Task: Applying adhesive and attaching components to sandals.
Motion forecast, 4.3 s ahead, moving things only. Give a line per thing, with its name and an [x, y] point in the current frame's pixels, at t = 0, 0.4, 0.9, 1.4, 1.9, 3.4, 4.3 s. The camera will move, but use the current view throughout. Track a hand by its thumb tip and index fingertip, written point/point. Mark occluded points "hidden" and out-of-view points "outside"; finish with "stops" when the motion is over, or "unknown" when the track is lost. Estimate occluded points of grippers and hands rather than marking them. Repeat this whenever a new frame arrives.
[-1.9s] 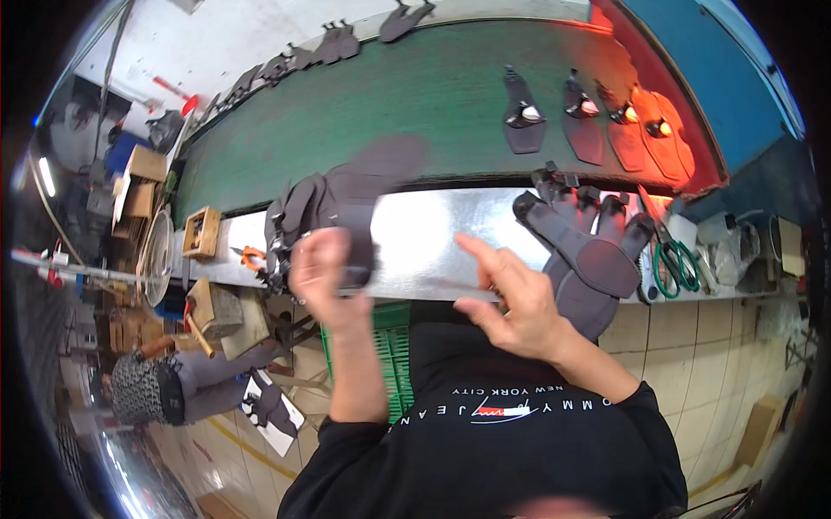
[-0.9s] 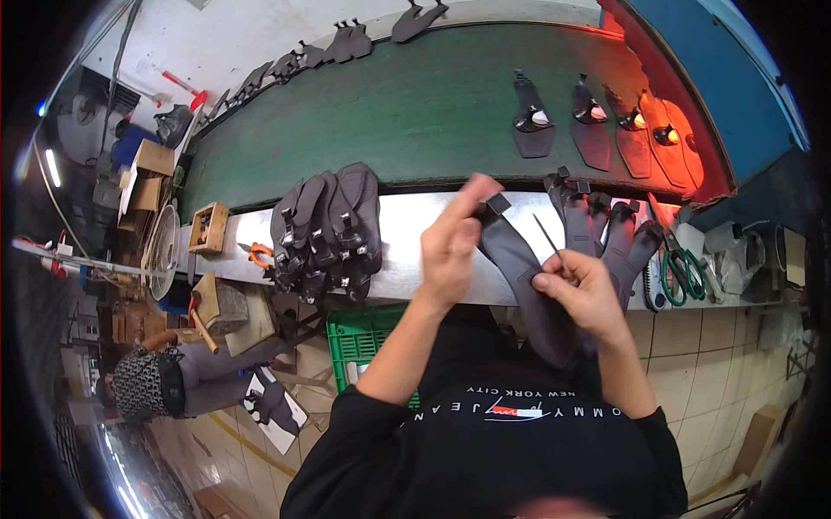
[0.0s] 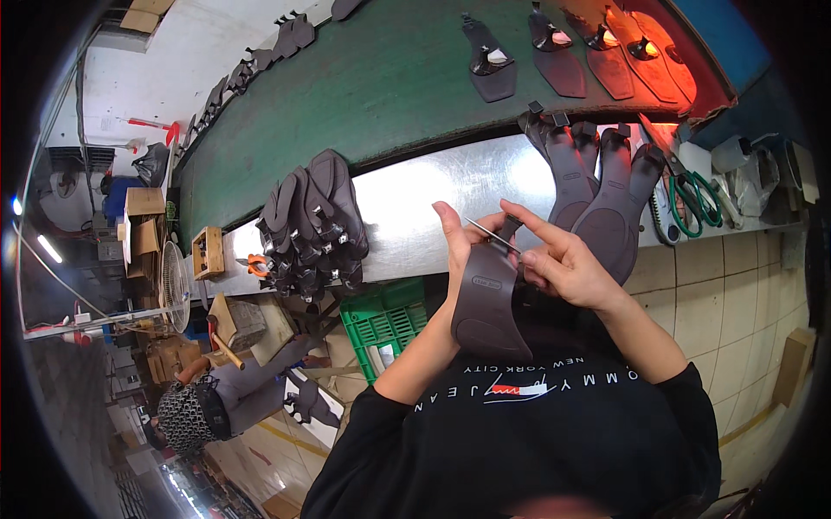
dark heeled sandal sole: [488, 296] [490, 299] [495, 298] [399, 243] [274, 225] hidden hidden
dark heeled sandal sole: [571, 184] [571, 184] [571, 184] [571, 184] [571, 184] [568, 209] [419, 228]
thin metal file: [501, 241] [507, 235] [514, 226] [626, 147] [628, 170] hidden [521, 219]
left hand: [435, 204]/[511, 221] [436, 208]/[514, 228] [446, 209]/[520, 231] [292, 229]/[290, 216] [255, 262]/[245, 266] [537, 169]/[528, 104] [420, 205]/[474, 197]
right hand: [528, 260]/[508, 205] [531, 253]/[509, 215] [535, 245]/[513, 216] [631, 185]/[618, 172] [611, 179]/[621, 177] [545, 166]/[533, 143] [522, 228]/[500, 193]

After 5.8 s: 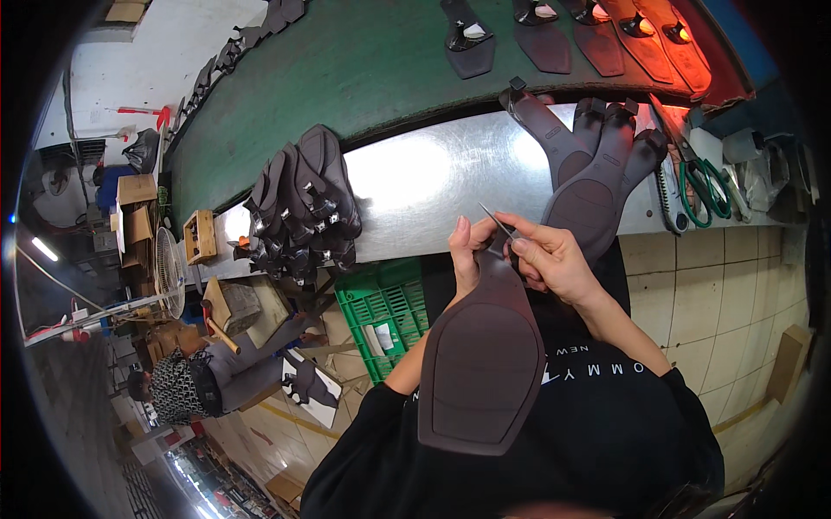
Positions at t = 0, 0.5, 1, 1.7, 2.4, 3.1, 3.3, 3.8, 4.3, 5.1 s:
dark heeled sandal sole: [486, 344] [421, 311] [434, 313] [413, 315] [403, 280] [260, 197] [246, 204] hidden hidden hidden
dark heeled sandal sole: [556, 145] [556, 145] [556, 145] [556, 145] [556, 145] [561, 158] [562, 150] [601, 114] [506, 192] [479, 275]
thin metal file: [501, 226] [495, 239] [497, 233] [503, 239] [588, 145] [568, 102] [574, 98] [567, 113] [559, 131] [533, 206]
stack of dark heeled soles: [303, 208] [303, 208] [303, 208] [303, 208] [303, 208] [303, 208] [303, 208] [292, 215] [274, 228] [284, 222]
left hand: [456, 216]/[516, 231] [442, 214]/[499, 223] [456, 214]/[506, 232] [451, 214]/[505, 232] [356, 197]/[380, 193] [247, 223]/[235, 229] [239, 227]/[213, 225] [396, 185]/[374, 160] [362, 220]/[338, 203] [445, 180]/[491, 169]
right hand: [517, 244]/[497, 218] [513, 257]/[494, 218] [513, 251]/[493, 220] [520, 257]/[497, 219] [583, 164]/[578, 149] [579, 161]/[584, 132] [577, 156]/[570, 125] [590, 118]/[586, 96] [536, 182]/[535, 176] [511, 253]/[510, 248]

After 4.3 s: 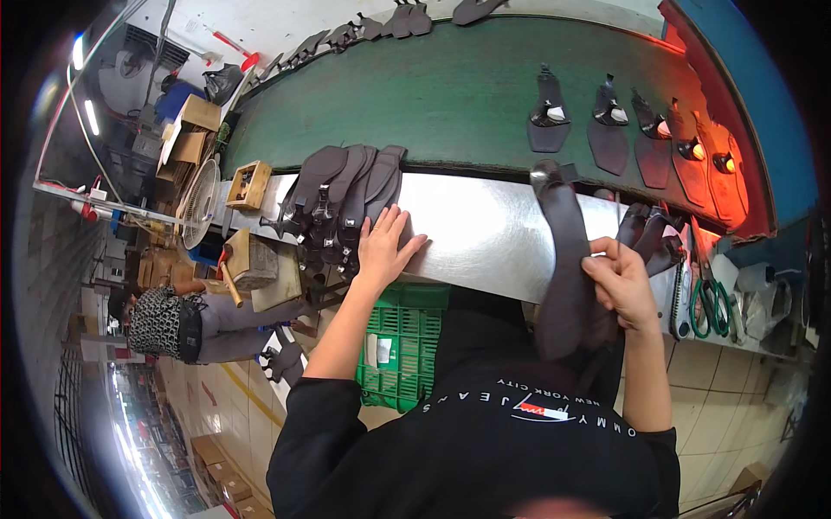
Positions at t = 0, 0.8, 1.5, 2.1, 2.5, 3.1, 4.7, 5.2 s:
dark heeled sandal sole: [567, 259] [523, 316] [551, 340] [560, 347] [556, 348] [539, 341] [523, 332] [529, 335]
thin metal file: [618, 227] [580, 278] [556, 296] [563, 291] [565, 289] [554, 300] [563, 290] [564, 287]
left hand: [422, 237]/[406, 213] [515, 232]/[551, 239] [526, 251]/[568, 272] [542, 276]/[567, 278] [541, 282]/[558, 290] [525, 256]/[570, 289] [534, 268]/[556, 286] [535, 270]/[555, 288]
right hand: [587, 261]/[586, 256] [551, 310]/[550, 306] [570, 320]/[576, 262] [571, 314]/[568, 274] [571, 311]/[566, 275] [571, 323]/[566, 281] [574, 311]/[565, 275] [573, 305]/[561, 278]

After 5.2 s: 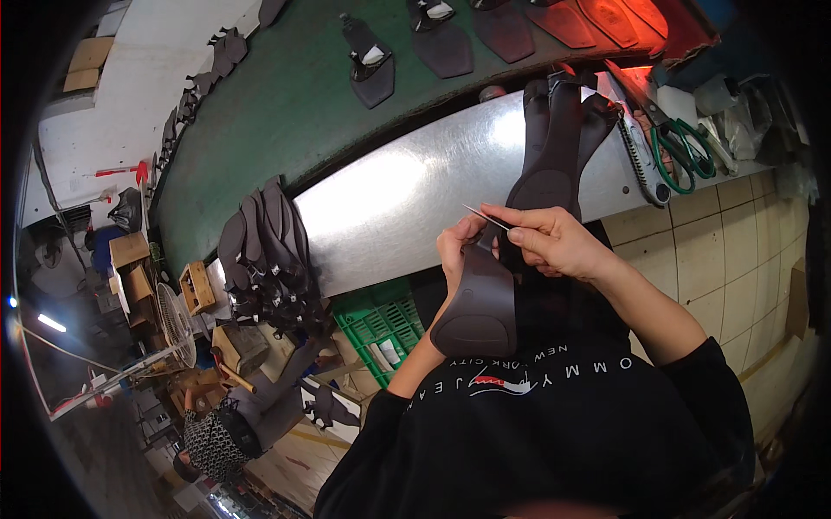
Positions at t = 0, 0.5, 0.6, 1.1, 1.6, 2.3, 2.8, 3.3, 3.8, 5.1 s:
dark heeled sandal sole: [480, 296] [471, 285] [471, 286] [487, 286] [493, 251] [485, 217] [513, 189] [529, 182] [276, 228] [241, 255]
thin metal file: [493, 221] [517, 210] [512, 211] [508, 217] [522, 217] [513, 246] [552, 176] hidden hidden [500, 179]
left hand: [457, 218]/[491, 222] [458, 211]/[492, 200] [457, 211]/[492, 199] [464, 208]/[487, 187] [442, 197]/[421, 153] [421, 179]/[374, 138] [435, 170]/[416, 146] [518, 242]/[509, 199] [295, 306]/[272, 293] [249, 377]/[259, 378]
right hand: [513, 235]/[486, 212] [533, 234]/[503, 198] [540, 236]/[510, 200] [534, 234]/[510, 203] [527, 232]/[502, 235] [498, 248]/[496, 260] [537, 208]/[535, 198] [543, 190]/[536, 181] [531, 191]/[512, 177] [507, 202]/[492, 185]

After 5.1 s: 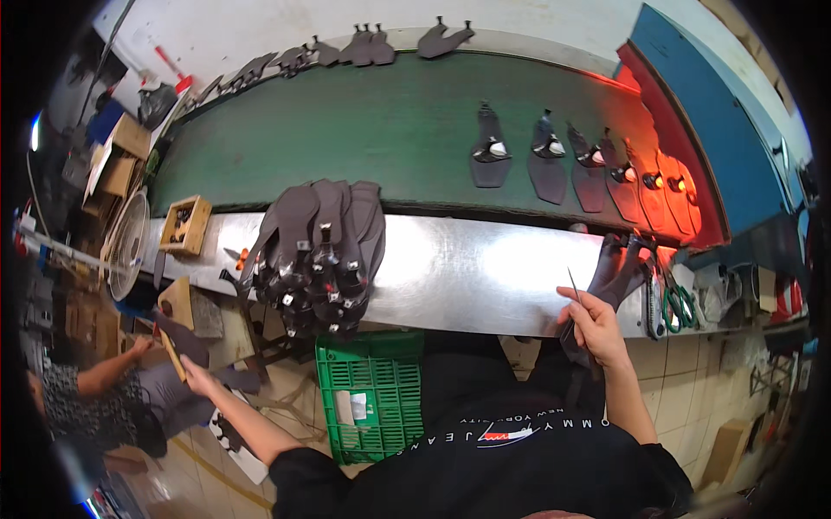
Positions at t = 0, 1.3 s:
heeled sole with white label: [490, 151] [499, 191]
left hand: [182, 354]/[188, 362] [497, 188]/[483, 174]
right hand: [575, 306]/[564, 291] [569, 268]/[567, 258]

